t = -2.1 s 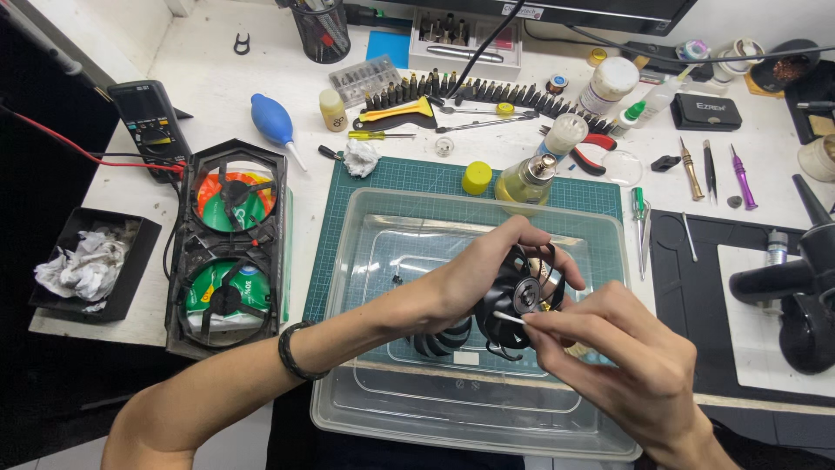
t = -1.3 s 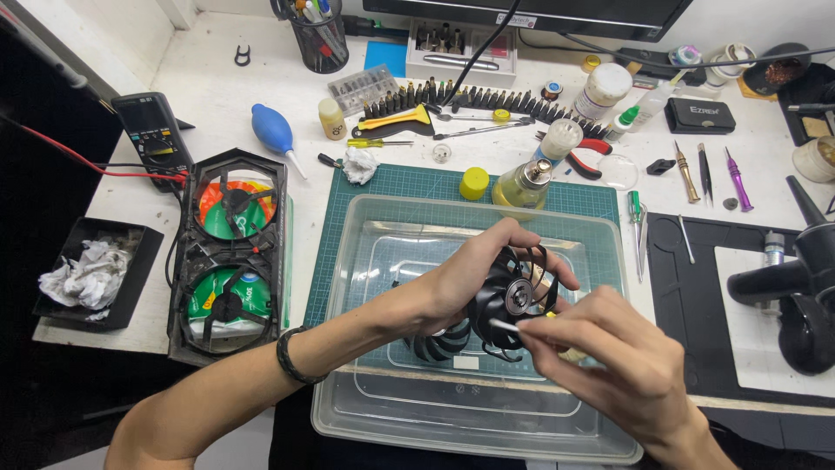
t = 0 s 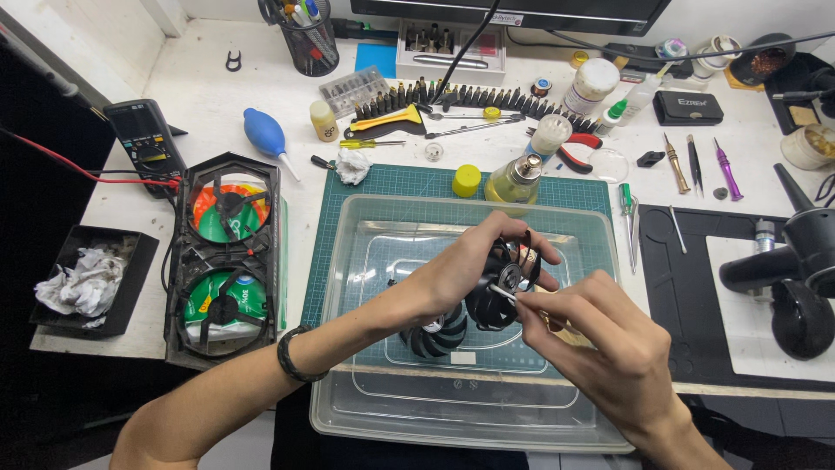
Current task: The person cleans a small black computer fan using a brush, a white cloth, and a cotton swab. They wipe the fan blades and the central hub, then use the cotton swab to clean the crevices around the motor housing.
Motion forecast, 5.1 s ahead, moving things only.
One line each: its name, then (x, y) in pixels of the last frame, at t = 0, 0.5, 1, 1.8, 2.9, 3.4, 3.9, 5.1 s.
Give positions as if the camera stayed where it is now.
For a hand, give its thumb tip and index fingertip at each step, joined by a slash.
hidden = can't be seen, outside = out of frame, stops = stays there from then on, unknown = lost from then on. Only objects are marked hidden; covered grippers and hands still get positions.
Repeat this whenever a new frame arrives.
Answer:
black computer fan: (504, 282) (502, 281) (494, 280) (504, 290) (519, 294) (524, 301) (522, 297) (517, 291)
white cotton swab: (508, 295) (503, 295) (518, 308) (508, 298) (505, 337) (516, 325) (509, 317) (501, 325)
left hand: (521, 220)/(554, 262) (520, 219)/(556, 261) (506, 216)/(542, 261) (534, 228)/(559, 291) (564, 249)/(555, 297) (575, 258)/(553, 307) (571, 257)/(548, 303) (557, 251)/(555, 310)
right hand: (522, 307)/(524, 301) (514, 315)/(516, 298) (529, 324)/(529, 313) (519, 316)/(520, 297) (523, 340)/(518, 331) (534, 326)/(532, 319) (524, 329)/(528, 314) (513, 343)/(518, 323)

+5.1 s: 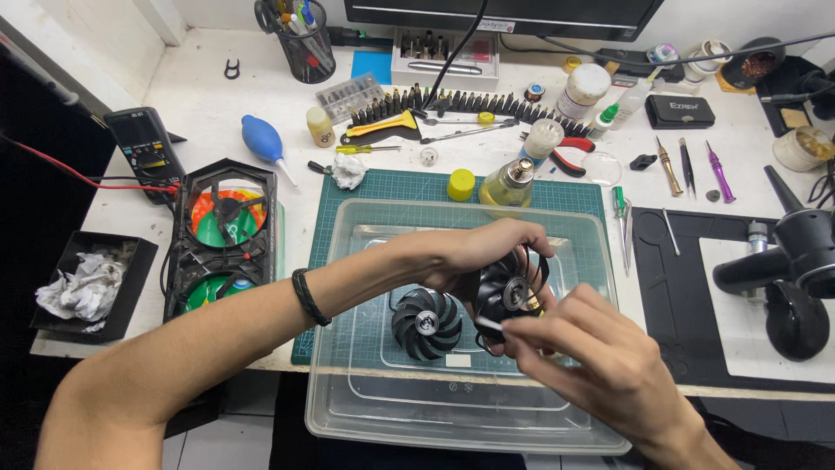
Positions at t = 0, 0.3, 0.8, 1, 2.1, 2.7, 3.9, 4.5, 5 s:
black computer fan: (511, 294) (512, 280) (524, 270) (510, 266) (519, 285) (524, 289) (526, 286) (524, 282) (525, 279)
white cotton swab: (494, 326) (534, 309) (550, 274) (533, 267) (504, 328) (532, 301) (521, 299) (504, 320) (520, 305)
left hand: (550, 254)/(549, 312) (550, 230)/(551, 305) (501, 159)/(554, 282) (495, 192)/(568, 211) (521, 217)/(565, 273) (526, 219)/(570, 280) (526, 220)/(564, 271) (523, 216)/(569, 265) (526, 211)/(573, 270)
right hand: (506, 344)/(510, 324) (554, 318)/(553, 304) (552, 278)/(545, 276) (536, 276)/(531, 274) (519, 347)/(517, 326) (550, 316)/(549, 297) (535, 330)/(534, 305) (524, 341)/(519, 319) (540, 329)/(537, 305)

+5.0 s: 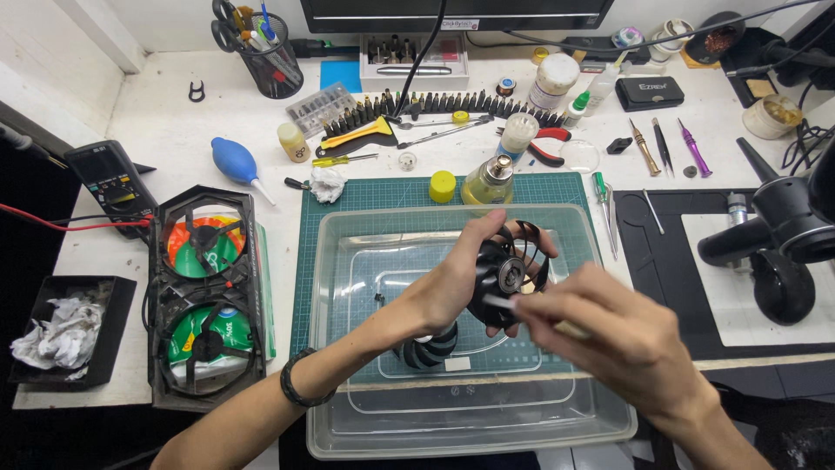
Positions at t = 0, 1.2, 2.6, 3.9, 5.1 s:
black computer fan: (506, 275) (502, 299) (300, 372) (406, 317) (445, 259)
crumpled white cloth: (326, 184) (326, 184) (326, 184) (440, 354) (489, 295)
left hand: (499, 208)/(552, 261) (516, 231)/(517, 303) (248, 334)/(346, 313) (354, 289)/(422, 271) (398, 224)/(466, 221)
right hand: (525, 323)/(520, 301) (522, 338)/(505, 311) (468, 303)/(473, 283) (456, 373)/(437, 353) (485, 312)/(487, 287)

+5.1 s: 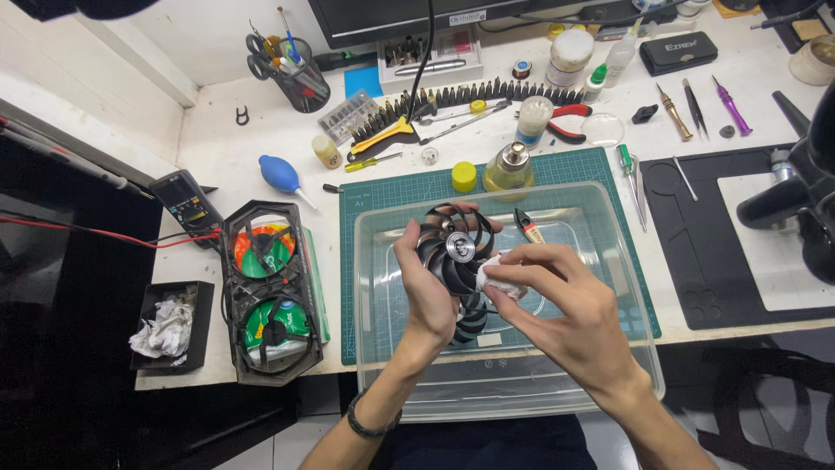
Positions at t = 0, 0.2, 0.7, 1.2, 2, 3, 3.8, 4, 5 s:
black computer fan: (455, 248) (457, 253) (449, 255) (454, 250) (468, 259) (472, 264) (471, 265) (465, 273) (467, 301)
crumpled white cloth: (496, 277) (484, 273) (477, 277) (492, 280) (518, 276) (584, 242) (511, 270) (547, 242) (501, 276)
left hand: (412, 222)/(471, 213) (417, 227)/(473, 218) (412, 229)/(464, 220) (413, 221)/(473, 215) (430, 223)/(494, 224) (444, 214)/(511, 239) (446, 218)/(508, 244) (439, 221)/(509, 248) (462, 248)/(520, 274)
right hand: (490, 291)/(488, 270) (478, 293)/(475, 277) (461, 284)/(489, 283) (483, 299)/(482, 280) (520, 302)/(516, 287) (580, 265)/(565, 250) (540, 306)/(528, 276) (571, 282)/(544, 251) (520, 296)/(498, 278)

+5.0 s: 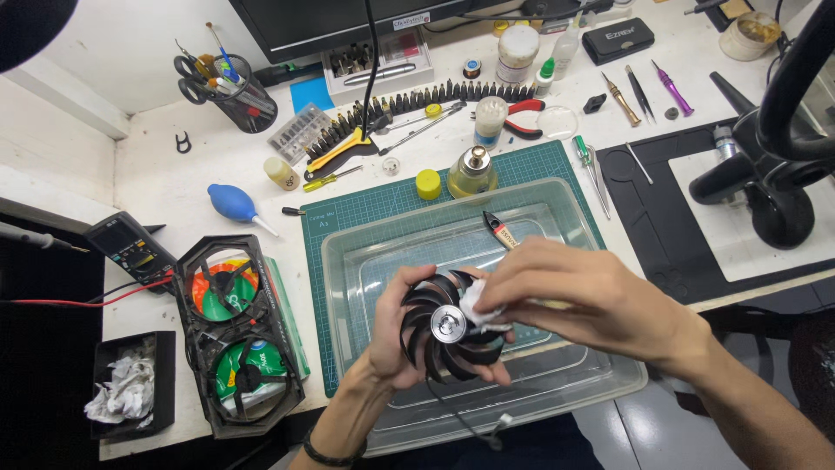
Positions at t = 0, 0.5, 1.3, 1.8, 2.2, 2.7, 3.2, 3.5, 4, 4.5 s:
black computer fan: (449, 325) (448, 333) (459, 343) (440, 342) (444, 334) (451, 342) (464, 332) (481, 331) (498, 325) (478, 315)
crumpled white cloth: (481, 304) (493, 314) (501, 343) (541, 267) (490, 316) (464, 343) (509, 303) (509, 304) (496, 322) (470, 319)
left hand: (436, 270)/(499, 290) (455, 277)/(495, 315) (476, 285)/(509, 338) (450, 284)/(489, 314) (451, 273)/(494, 309) (454, 277)/(483, 306) (434, 274)/(478, 283) (440, 294)/(474, 278) (435, 316)/(503, 277) (425, 322)/(474, 274)
right hand: (504, 323)/(479, 308) (533, 317)/(493, 322) (505, 358)/(498, 352) (555, 283)/(530, 271) (512, 333)/(485, 312) (486, 358)/(460, 342) (495, 308)/(493, 287) (488, 310)/(491, 285) (482, 332)/(483, 310) (482, 339)/(468, 314)

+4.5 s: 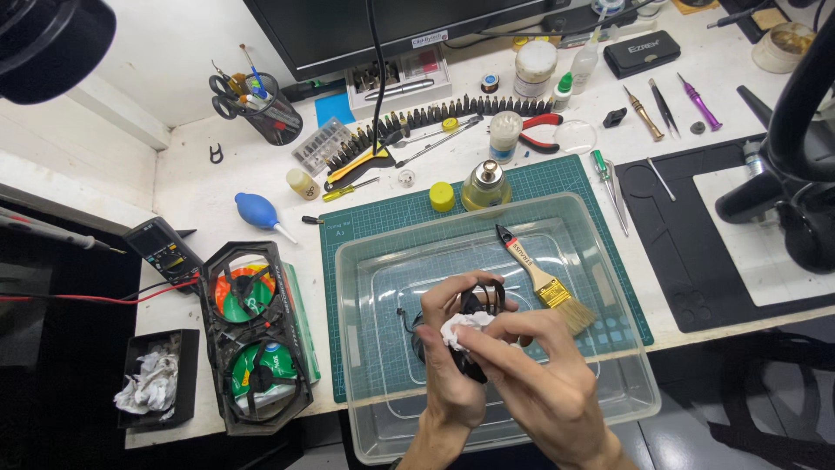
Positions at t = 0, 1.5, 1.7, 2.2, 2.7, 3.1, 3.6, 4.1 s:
black computer fan: (475, 326) (484, 338) (485, 334) (448, 328) (454, 309) (461, 305) (452, 299) (464, 300)
crumpled white cloth: (467, 330) (482, 353) (482, 349) (489, 351) (450, 324) (439, 355) (450, 317) (452, 329)
left hand: (421, 331)/(474, 285) (444, 318)/(478, 293) (443, 318)/(476, 293) (396, 299)/(441, 278) (426, 274)/(457, 258) (441, 271)/(468, 259) (423, 250)/(467, 246) (451, 250)/(486, 261)
right hand: (478, 351)/(465, 325) (490, 374)/(475, 350) (487, 376)/(476, 350) (491, 360)/(487, 336) (451, 335)/(441, 320) (465, 370)/(436, 356) (459, 334)/(448, 319) (465, 353)/(439, 340)

